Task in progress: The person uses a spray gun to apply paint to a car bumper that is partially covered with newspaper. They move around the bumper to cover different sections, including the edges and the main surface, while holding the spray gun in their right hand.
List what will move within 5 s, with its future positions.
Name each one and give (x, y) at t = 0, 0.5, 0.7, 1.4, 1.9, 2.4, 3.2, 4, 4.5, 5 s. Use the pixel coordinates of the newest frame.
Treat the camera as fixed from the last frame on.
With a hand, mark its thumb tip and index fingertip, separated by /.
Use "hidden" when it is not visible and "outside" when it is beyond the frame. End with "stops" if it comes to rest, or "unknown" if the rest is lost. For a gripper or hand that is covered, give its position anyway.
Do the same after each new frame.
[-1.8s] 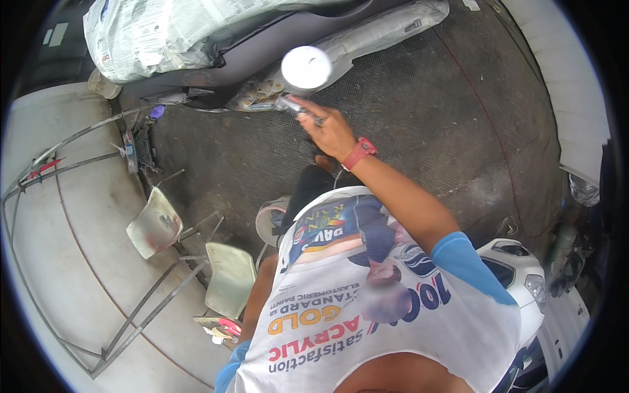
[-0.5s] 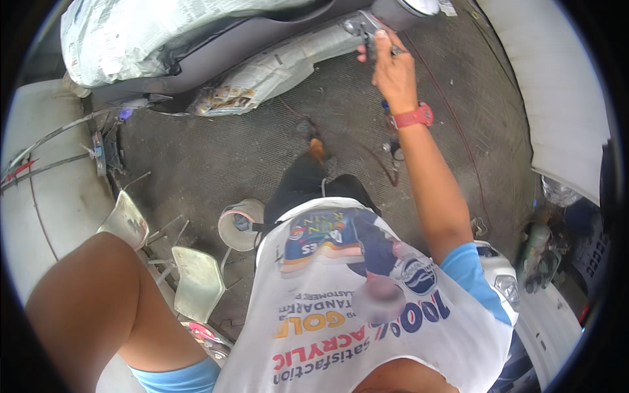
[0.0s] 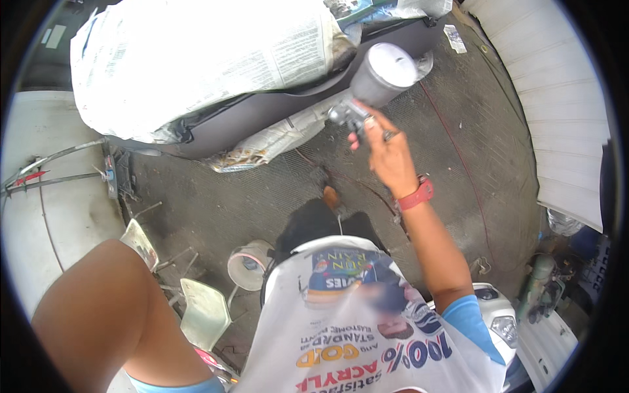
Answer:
silver spray gun with paint cup and air hose: (369, 93) (451, 65) (442, 50) (479, 51) (465, 67) (483, 82) (306, 150) (507, 82) (511, 53) (505, 25)
right hand: (367, 120)/(355, 105) (449, 86)/(434, 71) (450, 67)/(430, 57) (484, 67)/(467, 55) (466, 89)/(453, 75) (478, 98)/(473, 82) (309, 177)/(299, 158) (499, 93)/(495, 79) (514, 65)/(501, 54) (513, 38)/(499, 28)

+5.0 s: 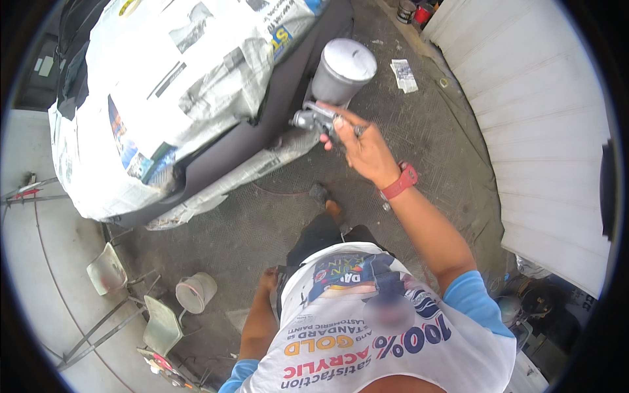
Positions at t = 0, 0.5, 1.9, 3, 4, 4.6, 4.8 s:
silver spray gun with paint cup and air hose: (331, 96) (390, 11) outside outside outside outside outside
left hand: (277, 266)/(274, 266) (267, 205)/(262, 207) (378, 215)/(372, 226) (333, 56)/(302, 75) (364, 31)/(336, 11) (406, 149)/(387, 159) (425, 195)/(412, 209)
right hand: (336, 118)/(322, 103) (391, 20)/(380, 21) (423, 5)/(403, 5) (436, 4)/(417, 6) (438, 2)/(420, 4) outside outside

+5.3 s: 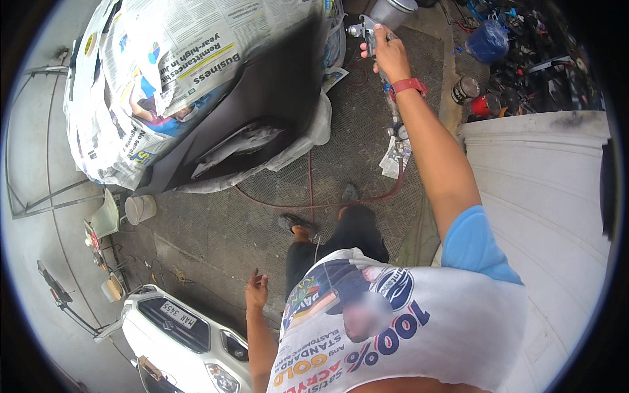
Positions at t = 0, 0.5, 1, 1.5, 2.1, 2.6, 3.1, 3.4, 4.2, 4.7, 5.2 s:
silver spray gun with paint cup and air hose: (379, 21) (341, 97) (373, 53) (350, 125) (349, 137) (353, 122) (352, 146) (357, 159) (363, 156) (364, 154) (373, 142)
left hand: (265, 277)/(255, 270) (277, 288)/(267, 283) (295, 275)/(287, 267) (328, 287)/(327, 284) (324, 281)/(321, 276) (295, 227)/(290, 228) (302, 204)/(291, 199) (317, 153)/(313, 135) (308, 137)/(300, 120) (313, 113)/(305, 95) (302, 144)/(289, 132)
right hand: (375, 24)/(368, 30) (354, 114)/(334, 103) (369, 67)/(363, 60) (352, 143)/(344, 131) (349, 151)/(344, 141) (351, 132)/(346, 121) (351, 157)/(345, 147) (357, 172)/(350, 161) (363, 170)/(355, 159) (365, 166)/(358, 155) (375, 152)/(367, 139)

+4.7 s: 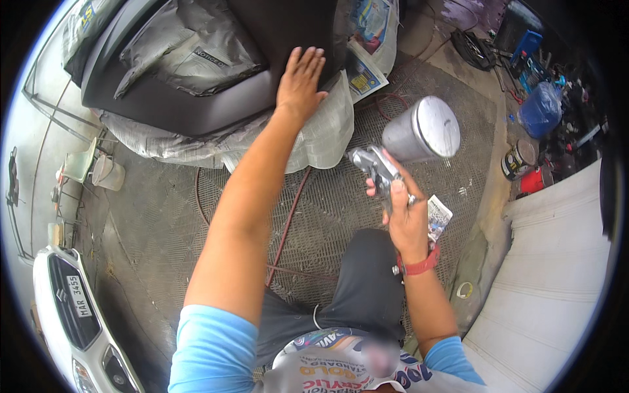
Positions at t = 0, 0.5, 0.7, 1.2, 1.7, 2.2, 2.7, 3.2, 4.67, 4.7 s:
silver spray gun with paint cup and air hose: (398, 150) (422, 134) (411, 129) (380, 126) (377, 136) (303, 124) (289, 122) (377, 128) (403, 57) (397, 59)
left hand: (326, 94)/(323, 59) (292, 141)/(279, 108) (246, 151)/(223, 126) (281, 103)/(244, 109) (200, 133)/(227, 127) (253, 155)/(279, 149) (255, 251)/(244, 240) (247, 256)/(237, 246) (237, 276)/(226, 268) (237, 276)/(226, 268)
right hand: (396, 177)/(385, 155) (422, 149)/(407, 133) (415, 145)/(397, 133) (385, 141)/(369, 134) (382, 154)/(366, 142) (300, 154)/(296, 131) (290, 146)/(287, 128) (377, 146)/(369, 129) (412, 66)/(395, 63) (406, 72)/(387, 68)

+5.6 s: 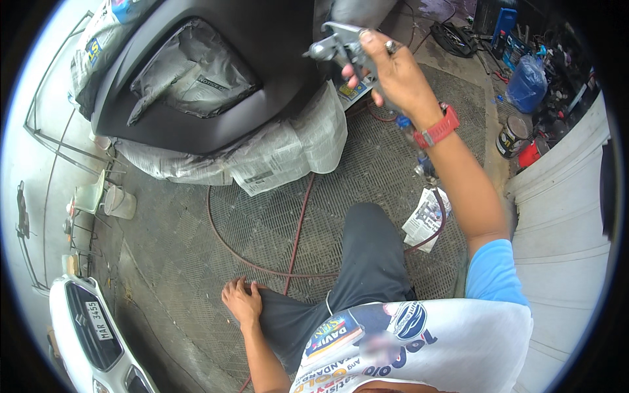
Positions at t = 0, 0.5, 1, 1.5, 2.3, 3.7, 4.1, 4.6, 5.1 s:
silver spray gun with paint cup and air hose: (347, 31) outside (317, 6) outside outside outside outside (109, 104) outside
left hand: (253, 285)/(242, 278) (253, 290)/(242, 285) (252, 294)/(240, 290) (251, 300)/(240, 296) (251, 299)/(239, 295) (259, 286)/(245, 281) (266, 270)/(253, 264) (277, 256)/(267, 251) (275, 255)/(267, 249)
right hand: (363, 32)/(345, 42) outside outside/(324, 6) outside outside outside outside (107, 120)/(114, 105) outside

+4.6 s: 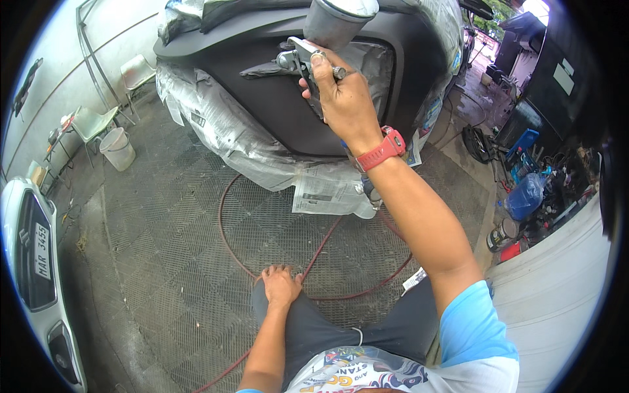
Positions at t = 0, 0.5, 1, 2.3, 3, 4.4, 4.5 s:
silver spray gun with paint cup and air hose: (318, 45) (467, 68) (316, 8) (211, 26) (264, 52) (361, 139) (334, 151)
right hand: (316, 56)/(307, 49) (464, 75)/(448, 75) outside/(319, 10) outside/(210, 20) (258, 57)/(262, 59) (347, 166)/(346, 146) (323, 181)/(323, 160)

